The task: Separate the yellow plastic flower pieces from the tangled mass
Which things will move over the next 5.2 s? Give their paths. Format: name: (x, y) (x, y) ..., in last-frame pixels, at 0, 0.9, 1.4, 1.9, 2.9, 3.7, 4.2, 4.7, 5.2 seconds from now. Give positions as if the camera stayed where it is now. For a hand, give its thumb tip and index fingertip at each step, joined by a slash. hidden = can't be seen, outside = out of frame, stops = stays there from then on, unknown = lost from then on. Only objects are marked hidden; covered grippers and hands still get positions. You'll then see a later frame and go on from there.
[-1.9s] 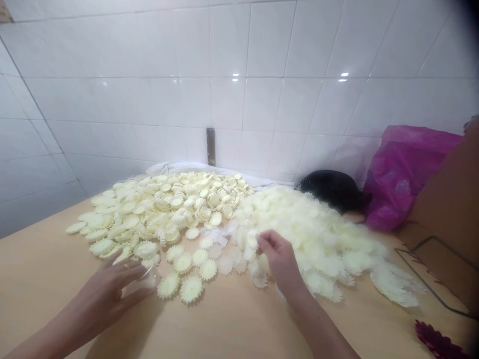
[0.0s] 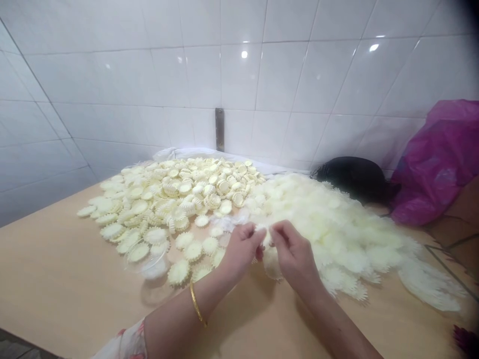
small stack of pale yellow plastic flower pieces: (263, 234) (261, 233) (261, 233) (260, 236) (254, 236) (257, 243) (264, 235) (271, 241) (267, 240)
left hand: (269, 230)/(261, 245) (265, 225)/(263, 232) (274, 237)/(269, 242) (272, 239)/(264, 242) (260, 225)/(259, 232) (260, 221)/(262, 237) (264, 228)/(268, 233) (273, 234)/(272, 243) (268, 248)/(264, 241)
right hand: (273, 230)/(273, 241) (267, 243)/(259, 249) (269, 230)/(265, 226) (268, 228)/(261, 232) (263, 246)/(251, 236) (262, 236)/(263, 241) (264, 235)/(262, 230) (277, 229)/(275, 240) (277, 224)/(279, 243)

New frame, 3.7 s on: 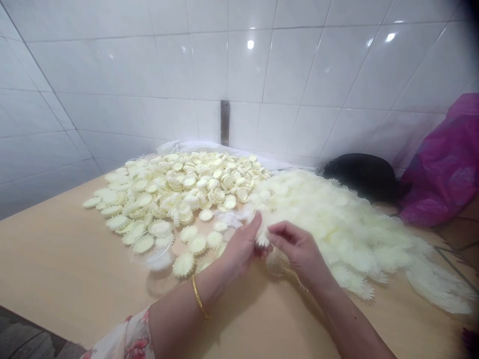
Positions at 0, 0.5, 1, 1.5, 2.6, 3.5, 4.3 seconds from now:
small stack of pale yellow plastic flower pieces: (263, 238) (271, 231) (277, 237) (273, 235) (265, 235) (274, 232) (272, 232)
left hand: (266, 216)/(268, 232) (270, 224)/(274, 229) (280, 230)/(278, 239) (275, 244)/(270, 237) (273, 228)/(266, 234) (274, 235)/(273, 233) (280, 240)/(272, 244)
right hand: (269, 232)/(269, 237) (271, 231)/(268, 226) (284, 225)/(282, 236) (284, 220)/(285, 239) (273, 230)/(270, 231) (280, 224)/(280, 235) (282, 224)/(286, 238)

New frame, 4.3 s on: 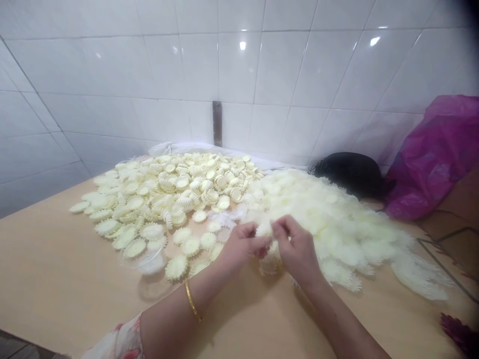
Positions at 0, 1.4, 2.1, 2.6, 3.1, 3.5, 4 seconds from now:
small stack of pale yellow plastic flower pieces: (264, 231) (266, 231) (255, 228) (254, 229) (261, 234) (268, 235) (261, 235)
left hand: (272, 239)/(264, 243) (271, 233)/(266, 236) (261, 225)/(257, 233) (263, 226)/(260, 234) (254, 217)/(261, 235) (271, 233)/(264, 236) (266, 229)/(256, 237)
right hand: (274, 223)/(278, 237) (281, 219)/(280, 230) (306, 213)/(304, 214) (277, 222)/(276, 226) (264, 230)/(267, 237) (272, 226)/(273, 237) (264, 230)/(264, 234)

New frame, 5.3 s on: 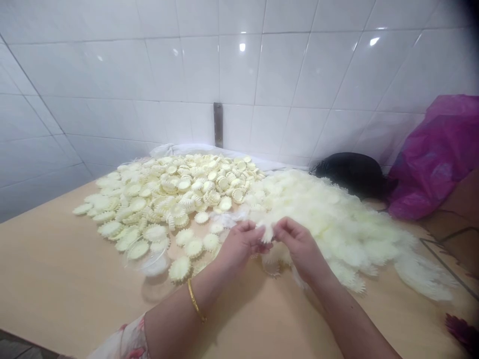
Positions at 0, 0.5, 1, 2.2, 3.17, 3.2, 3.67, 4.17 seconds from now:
left hand: (268, 229)/(261, 233) (268, 227)/(262, 234) (269, 239)/(261, 234) (265, 231)/(262, 235) (272, 238)/(263, 239) (272, 237)/(264, 239) stops
right hand: (273, 225)/(278, 238) (273, 229)/(276, 239) (262, 233)/(266, 236) (274, 222)/(274, 235) (272, 229)/(271, 235) (272, 229)/(273, 235) (267, 228)/(266, 221) (271, 228)/(266, 228)

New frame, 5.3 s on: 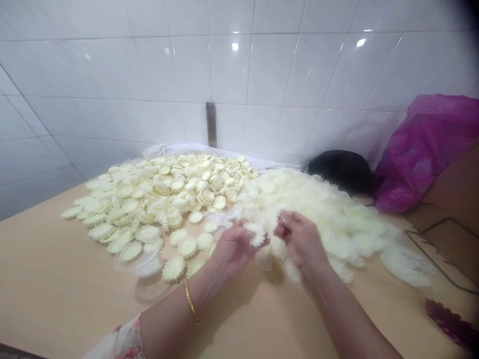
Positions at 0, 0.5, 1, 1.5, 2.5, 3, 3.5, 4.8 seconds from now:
small stack of pale yellow plastic flower pieces: hidden (252, 231) (249, 243) (251, 227) (251, 229) (259, 230) (255, 229) (236, 217)
right hand: (277, 212)/(280, 221) (287, 202)/(288, 203) (252, 237)/(259, 239) (284, 213)/(268, 216) (260, 228)/(264, 234) (271, 221)/(274, 230) (271, 219)/(264, 230) (282, 215)/(286, 225)

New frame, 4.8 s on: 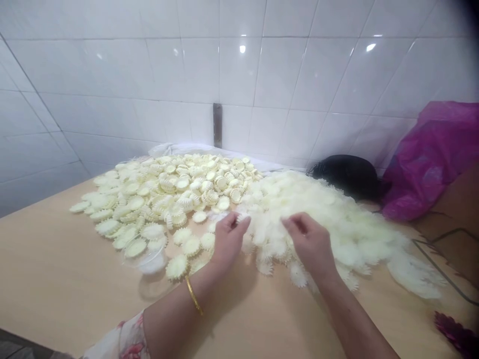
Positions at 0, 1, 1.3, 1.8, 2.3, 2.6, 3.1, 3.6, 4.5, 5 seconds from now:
small stack of pale yellow plastic flower pieces: (241, 218) (219, 205) (230, 212) (250, 230) (248, 227) (247, 225) (250, 226) (253, 226) (252, 230) (258, 235)
left hand: (249, 219)/(246, 228) (227, 203)/(225, 212) (238, 209)/(236, 216) (257, 222)/(250, 231) (258, 227)/(247, 237) (252, 220)/(245, 224) unknown
right hand: (287, 218)/(291, 229) (255, 239)/(260, 218) (246, 246)/(243, 232) (264, 225)/(258, 229) (130, 284)/(149, 280) (133, 291)/(144, 287) (209, 212)/(194, 221) (303, 209)/(279, 212) (269, 236)/(263, 233) (261, 242)/(260, 230)

